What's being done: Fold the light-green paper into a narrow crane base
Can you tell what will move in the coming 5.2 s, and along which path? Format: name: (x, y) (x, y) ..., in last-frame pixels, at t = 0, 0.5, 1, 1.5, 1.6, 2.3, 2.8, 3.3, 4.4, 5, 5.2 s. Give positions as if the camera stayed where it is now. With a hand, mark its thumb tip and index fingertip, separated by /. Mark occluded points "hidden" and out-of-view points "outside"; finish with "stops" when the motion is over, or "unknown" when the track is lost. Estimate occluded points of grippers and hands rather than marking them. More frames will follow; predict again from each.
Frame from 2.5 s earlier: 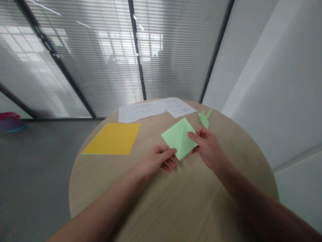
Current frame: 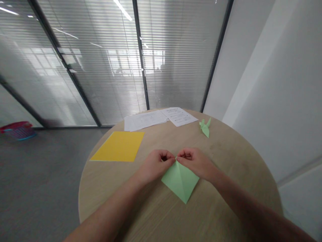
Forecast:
light-green folded paper square: (181, 180) (187, 166) (185, 166) (179, 174) (179, 176) (170, 161) (173, 157) (172, 158) (176, 176) (178, 171) (182, 164)
left hand: (174, 161)/(174, 165) (170, 161)/(170, 165) (174, 156)/(174, 160) (174, 155)/(176, 159) (175, 157)/(175, 161) (161, 144)/(161, 148) (163, 143)/(163, 146) (165, 145)/(164, 150) (176, 161)/(166, 170) (171, 159)/(170, 164) (168, 157)/(167, 162)
right hand: (176, 160)/(177, 162) (184, 149)/(185, 150) (183, 149)/(184, 149) (178, 158)/(178, 160) (177, 160)/(178, 162) (189, 158)/(192, 160) (172, 158)/(169, 155) (174, 165)/(172, 163) (177, 158)/(177, 158) (178, 155)/(182, 159) (183, 149)/(186, 153)

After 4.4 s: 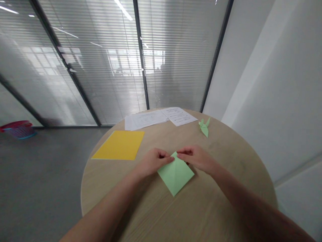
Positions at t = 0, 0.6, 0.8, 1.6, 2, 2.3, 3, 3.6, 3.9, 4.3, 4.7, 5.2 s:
light-green folded paper square: (176, 173) (178, 168) (182, 162) (177, 160) (172, 167) (161, 149) (177, 156) (176, 159) (176, 163) (175, 163) stops
left hand: (176, 159)/(166, 167) (171, 157)/(169, 162) (168, 155)/(167, 160) (170, 151)/(167, 160) (172, 151)/(168, 160) (156, 137)/(155, 146) (168, 150)/(171, 148) (170, 151)/(175, 147) (170, 152)/(173, 147) (169, 151)/(172, 147) stops
right hand: (176, 156)/(176, 156) (178, 153)/(181, 157) (183, 148)/(185, 151) (179, 152)/(180, 156) (177, 159)/(180, 163) (184, 149)/(187, 152) (179, 149)/(179, 143) (177, 152)/(177, 146) (177, 152)/(174, 141) (181, 151)/(174, 143) stops

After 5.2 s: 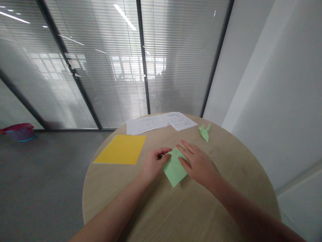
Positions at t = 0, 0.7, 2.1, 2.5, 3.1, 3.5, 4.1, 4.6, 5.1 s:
light-green folded paper square: (175, 167) (175, 167) (181, 184) (180, 183) (180, 183) (178, 185) stops
left hand: (170, 156)/(172, 151) (169, 156)/(172, 151) (171, 172)/(173, 175) (174, 174)/(178, 174) (173, 173)/(178, 175) (173, 178)/(178, 179) (172, 177)/(176, 181) (174, 179)/(177, 179) (173, 181)/(176, 178)
right hand: (181, 157)/(175, 146) (180, 159)/(176, 149) (183, 171)/(181, 177) (182, 176)/(180, 179) (188, 177)/(186, 180) (186, 185)/(184, 186) (185, 189)/(181, 189) (185, 184)/(179, 186) (183, 180)/(181, 175)

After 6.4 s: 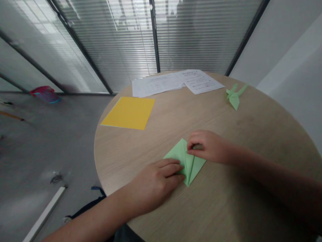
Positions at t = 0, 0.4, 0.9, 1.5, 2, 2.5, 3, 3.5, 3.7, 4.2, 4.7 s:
left hand: (179, 181)/(186, 179) (183, 187)/(194, 178) (184, 189)/(193, 180) (188, 196)/(195, 177) (188, 204)/(194, 176) (186, 199)/(193, 177) (186, 179)/(196, 176) (187, 179)/(191, 179) (186, 179)/(194, 178) (187, 183)/(190, 181) (184, 188)/(190, 189)

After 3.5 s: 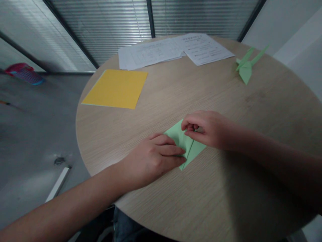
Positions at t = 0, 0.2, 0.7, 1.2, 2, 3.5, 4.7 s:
left hand: (181, 163)/(187, 163) (180, 163)/(189, 162) (181, 168)/(185, 165) (177, 173)/(185, 173) (178, 171)/(187, 168) (179, 171)/(185, 172) (178, 172)/(188, 167)
right hand: (186, 133)/(184, 132) (186, 132)/(184, 132) (186, 132)/(184, 132) (187, 132)/(184, 132) (186, 132)/(183, 132) (186, 131)/(181, 131) (186, 131)/(174, 123)

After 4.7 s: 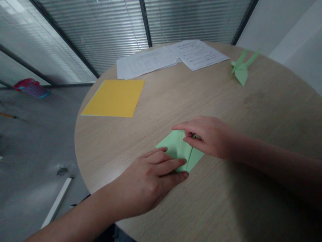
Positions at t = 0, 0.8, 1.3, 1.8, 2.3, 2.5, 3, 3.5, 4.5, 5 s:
light-green folded paper square: (181, 150) (181, 150) (181, 150) (181, 149) (182, 148) (182, 148) (181, 149) (182, 148) (180, 152) (182, 157)
left hand: (179, 182)/(189, 177) (178, 180)/(191, 172) (176, 179)/(188, 173) (176, 178)/(188, 173) (176, 178)/(189, 174) (176, 178)/(189, 174) (175, 178)/(190, 173) (187, 155)/(194, 155) (175, 193)/(184, 192) (175, 158)/(185, 148)
right hand: (185, 137)/(172, 129) (185, 137)/(172, 129) (184, 137)/(172, 129) (185, 140)/(172, 125) (191, 144)/(184, 116) (196, 132)/(192, 102) (196, 146)/(195, 149) (196, 146)/(193, 149) (196, 148)/(194, 152) (189, 161)/(192, 150)

